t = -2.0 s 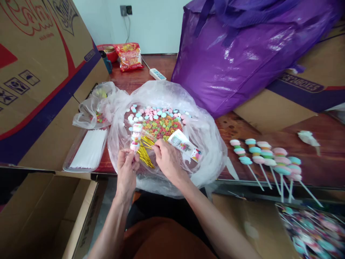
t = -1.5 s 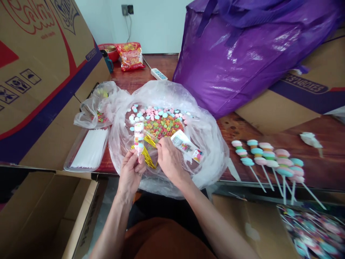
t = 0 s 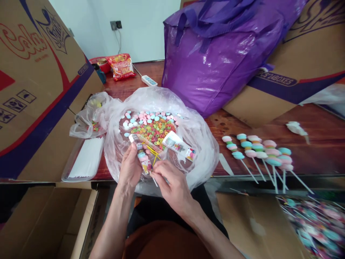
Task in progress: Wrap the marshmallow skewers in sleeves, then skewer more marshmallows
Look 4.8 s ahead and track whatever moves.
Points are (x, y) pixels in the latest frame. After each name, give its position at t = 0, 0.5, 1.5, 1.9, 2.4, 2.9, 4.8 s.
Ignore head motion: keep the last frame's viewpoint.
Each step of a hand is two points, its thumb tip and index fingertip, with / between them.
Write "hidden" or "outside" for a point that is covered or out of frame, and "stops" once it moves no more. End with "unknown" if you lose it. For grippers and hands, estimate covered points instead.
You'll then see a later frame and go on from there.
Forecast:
wrapped marshmallow skewer: (141, 155) (138, 157) (138, 156) (140, 155) (138, 156) (135, 154) (139, 139)
left hand: (136, 142)/(141, 143) (131, 144)/(139, 146) (134, 144)/(139, 149) stops
right hand: (156, 170)/(155, 179) (156, 190)/(153, 200) (143, 192)/(148, 200) (142, 189)/(144, 195) (142, 191)/(144, 196) (151, 178)/(149, 187) (160, 163)/(156, 167)

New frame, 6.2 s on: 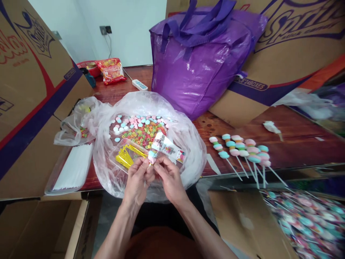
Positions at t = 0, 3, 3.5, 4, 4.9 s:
clear printed sleeve: hidden (170, 145) (178, 146) (183, 150) (181, 150)
left hand: (151, 160)/(147, 166) (176, 152)/(174, 149) (182, 155)/(183, 156) (188, 161)/(178, 162) (175, 150)/(171, 154)

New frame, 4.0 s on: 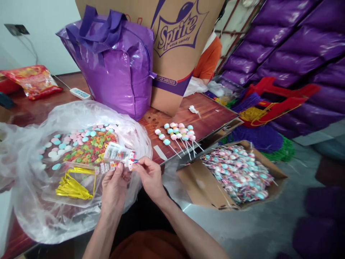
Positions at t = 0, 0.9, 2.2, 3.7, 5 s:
white, green and blue marshmallow skewer: (162, 137) (163, 137) (149, 168) (116, 164) (88, 170)
clear printed sleeve: (121, 155) (125, 155) (125, 157) (115, 161) (94, 166)
left hand: (125, 165)/(121, 168) (118, 157)/(116, 162) (120, 157)/(118, 160) (119, 162)/(122, 163) unknown
right hand: (134, 164)/(137, 170) (169, 146)/(168, 147) (167, 169)/(164, 174) (137, 184)/(134, 192) (110, 175)/(117, 183)

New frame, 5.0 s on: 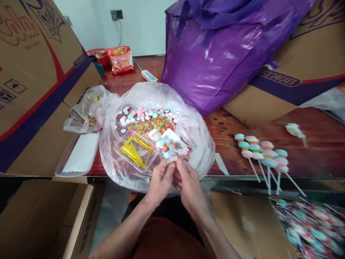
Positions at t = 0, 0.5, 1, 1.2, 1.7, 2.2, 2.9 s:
white, green and blue marshmallow skewer: (162, 145) (116, 144) (123, 143) (134, 142) (154, 141) (168, 144) (185, 150)
clear printed sleeve: (160, 143) (116, 142) (123, 141) (135, 139) (155, 139) (168, 142) (186, 148)
gold twist tie: hidden hidden (143, 145) (145, 153) (151, 159) (161, 159) (178, 165)
right hand: (177, 159)/(175, 168) (145, 157)/(144, 163) (154, 147)/(149, 152) (152, 155)/(151, 159) (155, 162)/(154, 166) (163, 158)/(164, 165) (181, 164)/(182, 167)

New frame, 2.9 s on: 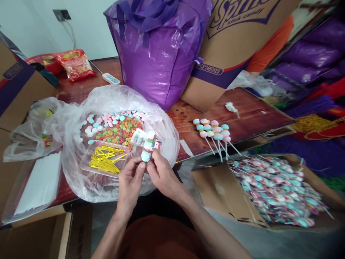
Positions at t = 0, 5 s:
clear printed sleeve: (140, 139) (150, 138)

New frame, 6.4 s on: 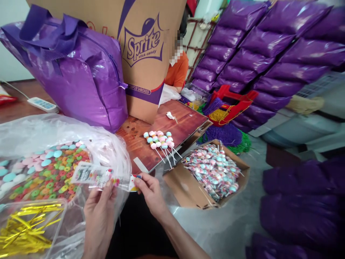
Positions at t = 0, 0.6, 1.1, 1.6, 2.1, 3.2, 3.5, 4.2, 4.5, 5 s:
blue, green and pink marshmallow skewer: (150, 140) (150, 140) (150, 140) (150, 140) (149, 141) (126, 178) (122, 180) (117, 185) stops
clear printed sleeve: (111, 178) (106, 175) (104, 176) (106, 174) (104, 173) (94, 174) (95, 176) stops
left hand: (112, 182)/(107, 184) (105, 178)/(102, 182) (109, 181)/(107, 183) (110, 178)/(106, 180) (103, 172)/(100, 176) (85, 174)/(88, 177) (88, 177)/(90, 176) (87, 176)/(87, 176) (87, 176)/(88, 177) (85, 178)/(87, 179)
right hand: (136, 176)/(136, 187) (127, 173)/(127, 174) (128, 173)/(131, 184) (133, 170)/(135, 180) (153, 155)/(153, 153) (149, 181)/(145, 184) (143, 184)/(139, 187) (138, 189)/(133, 192) stops

